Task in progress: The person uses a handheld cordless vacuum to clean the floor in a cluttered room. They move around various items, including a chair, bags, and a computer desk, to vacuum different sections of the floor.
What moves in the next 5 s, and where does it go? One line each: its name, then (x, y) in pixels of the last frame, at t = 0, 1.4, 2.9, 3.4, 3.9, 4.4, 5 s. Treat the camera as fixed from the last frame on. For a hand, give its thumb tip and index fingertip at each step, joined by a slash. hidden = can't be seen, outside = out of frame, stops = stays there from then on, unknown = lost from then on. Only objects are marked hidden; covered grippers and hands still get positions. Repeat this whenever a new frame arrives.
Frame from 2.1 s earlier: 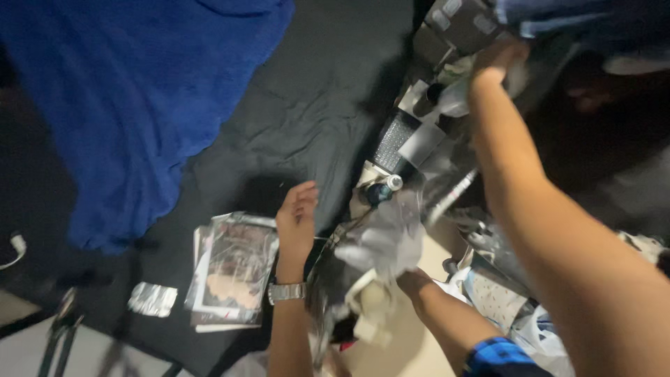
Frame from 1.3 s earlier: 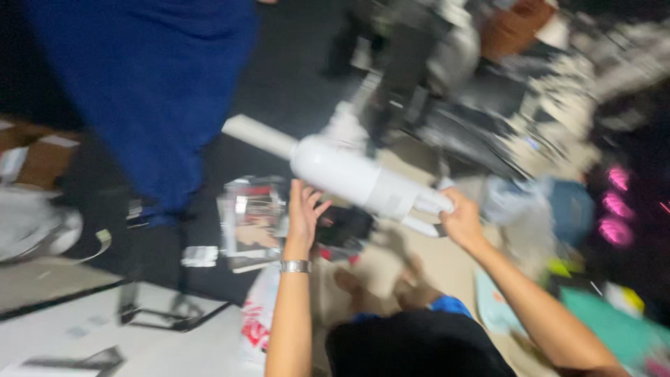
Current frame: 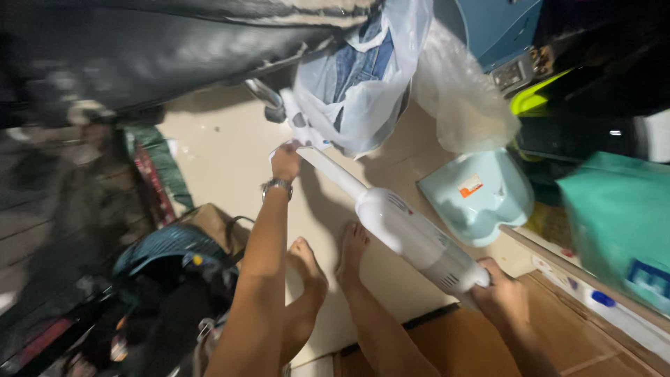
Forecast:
white handheld vacuum body: (419, 243) (481, 247) (213, 59) (211, 79) (286, 162) (399, 180) (415, 141)
white T-shaped vacuum floor head: (301, 128) outside hidden hidden hidden hidden hidden
white narrow crevice nozzle: (332, 172) (344, 61) outside outside hidden outside (30, 9)
left hand: (300, 144)/(292, 147) (130, 228)/(79, 123) outside outside unknown
right hand: (475, 282)/(479, 264) (573, 346)/(580, 312) (411, 295)/(433, 238) (383, 293)/(434, 259) outside/(525, 323) outside/(550, 328) (540, 355)/(558, 309)

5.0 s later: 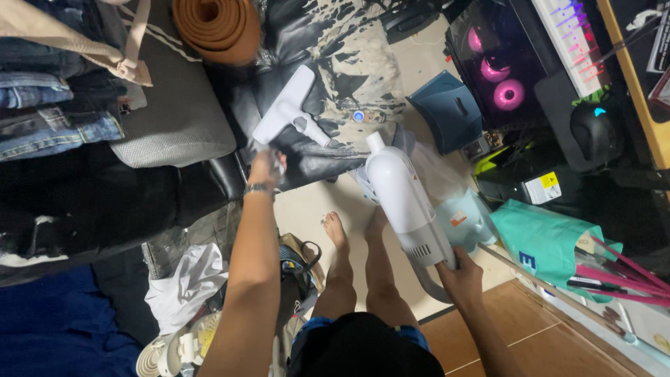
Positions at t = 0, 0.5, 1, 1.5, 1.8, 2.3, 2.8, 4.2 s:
white handheld vacuum body: (406, 207) (406, 207) (423, 223) (412, 216) (412, 219) (424, 240) (421, 251) (417, 272)
white T-shaped vacuum floor head: (289, 107) (289, 107) (289, 92) (259, 132) (201, 236) (109, 310) hidden hidden
white narrow crevice nozzle: (267, 159) (245, 111) (239, 95) stops
left hand: (269, 146)/(275, 147) (257, 126)/(232, 129) (314, 127)/(313, 133) (290, 138)/(301, 150) (278, 137)/(301, 148) (282, 138)/(303, 133) (284, 119)/(292, 113) (308, 93)/(321, 82)
right hand: (438, 258)/(446, 250) (437, 259)/(445, 248) (449, 262)/(458, 259) (451, 260)/(459, 250) (476, 272)/(482, 250) (488, 281)/(497, 258) (489, 299)/(498, 274) (456, 321)/(470, 302)

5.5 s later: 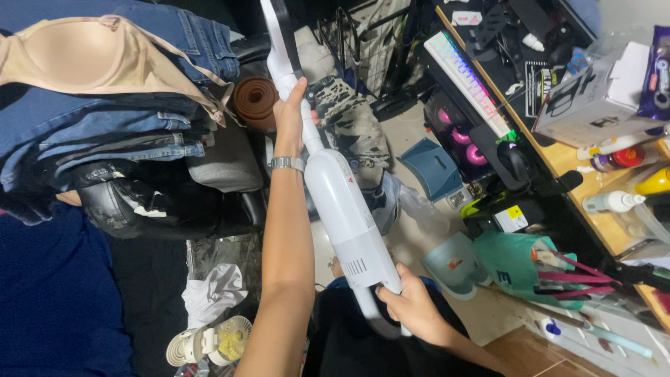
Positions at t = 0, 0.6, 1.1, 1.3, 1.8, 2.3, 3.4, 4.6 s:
white handheld vacuum body: (345, 220) (347, 217) (361, 199) (369, 199) (379, 205) (379, 219) (377, 207) (380, 215)
white T-shaped vacuum floor head: (281, 50) (286, 47) (302, 53) (306, 26) (270, 78) (241, 104) (293, 49) (278, 29)
left hand: (303, 79)/(306, 88) (307, 74)/(302, 88) (315, 122)/(333, 121) (331, 120)/(345, 122) (291, 101)/(306, 99) (231, 95)/(216, 85) (259, 88)/(244, 79) (251, 50)/(254, 41)
right hand: (378, 290)/(380, 278) (375, 273)/(373, 263) (394, 259)/(393, 258) (399, 252)/(394, 245) (410, 257)/(423, 244) (417, 262)/(430, 249) (413, 262)/(405, 253) (395, 263)/(390, 246)

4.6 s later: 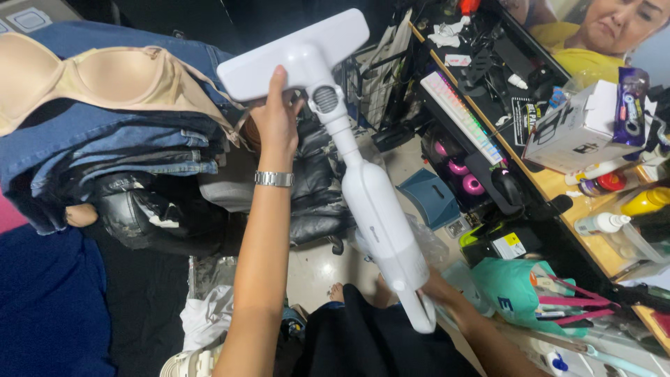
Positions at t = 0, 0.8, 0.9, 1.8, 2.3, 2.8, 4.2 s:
white handheld vacuum body: (383, 228) (370, 230) (368, 231) (367, 226) (360, 221) (366, 214) (416, 219)
white T-shaped vacuum floor head: (297, 61) (267, 82) (266, 78) (268, 86) (246, 99) (273, 100) (378, 132)
left hand: (274, 76)/(276, 71) (329, 126)/(325, 135) (327, 122)/(324, 131) (322, 127)/(321, 132) (314, 127)/(312, 131) (326, 127)/(325, 133) (324, 222)/(326, 223)
right hand: (398, 279)/(392, 263) (395, 275)/(394, 276) (396, 270)/(396, 267) (401, 264)/(408, 261) (397, 264)/(404, 262) (396, 264)/(387, 270) (422, 250)/(426, 276)

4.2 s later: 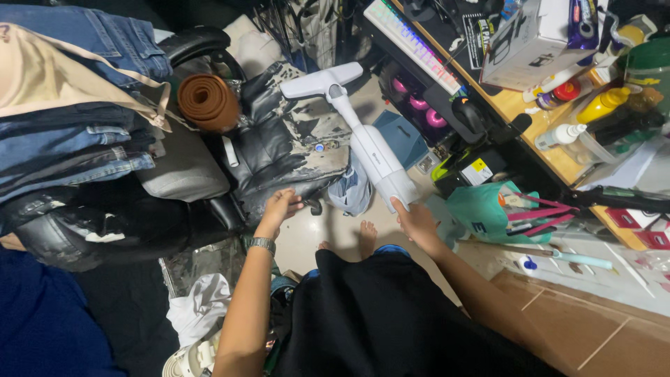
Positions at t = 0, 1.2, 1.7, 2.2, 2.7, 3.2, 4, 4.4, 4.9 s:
white handheld vacuum body: (382, 170) (399, 188) (407, 184) (393, 137) (380, 136) (380, 136) (373, 121) (378, 120) (387, 147)
white T-shaped vacuum floor head: (325, 83) (354, 102) (373, 97) (369, 99) (357, 103) (356, 105) (351, 93) (360, 91) (363, 124)
left hand: (290, 192)/(294, 191) (294, 200)/(298, 199) (292, 204)/(298, 203) (330, 188)/(332, 185) (339, 148)/(342, 146) (352, 149)/(354, 149) (351, 154)/(354, 153) (354, 156)/(356, 155) (362, 157)/(364, 156)
right hand: (393, 200)/(401, 224) (414, 206)/(415, 231) (420, 193)/(414, 217) (391, 151)/(398, 160) (380, 148)/(390, 155) (382, 153)/(387, 153) (376, 133)/(381, 134) (382, 136)/(385, 136) (393, 159)/(392, 159)

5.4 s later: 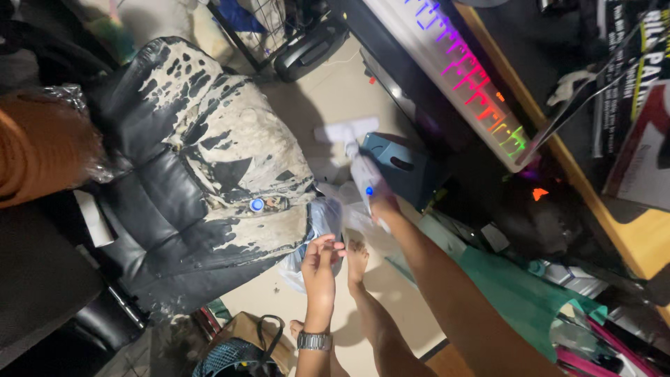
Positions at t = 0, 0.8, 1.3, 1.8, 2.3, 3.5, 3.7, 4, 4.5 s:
white handheld vacuum body: (368, 182) (355, 156) (329, 143) (355, 168) (350, 149) (342, 127) (343, 141) (349, 123) (363, 148)
white T-shaped vacuum floor head: (347, 131) (365, 111) (295, 101) (322, 126) (323, 110) (301, 87) (313, 95) (321, 82) (332, 106)
left hand: (328, 244)/(333, 237) (314, 235)/(320, 230) (293, 201)/(298, 195) (307, 238)/(314, 233) (308, 257)/(316, 251) (316, 251)/(325, 246) (315, 251)/(325, 246) (314, 253)/(322, 248) (316, 256)/(325, 251)
right hand: (370, 199)/(372, 204) (349, 155)/(344, 164) (332, 160)/(341, 167) (365, 183)/(374, 178) (355, 165)/(367, 164) (356, 147)/(365, 144) (353, 158)/(366, 159) (354, 144)/(365, 145) (369, 162)/(378, 158)

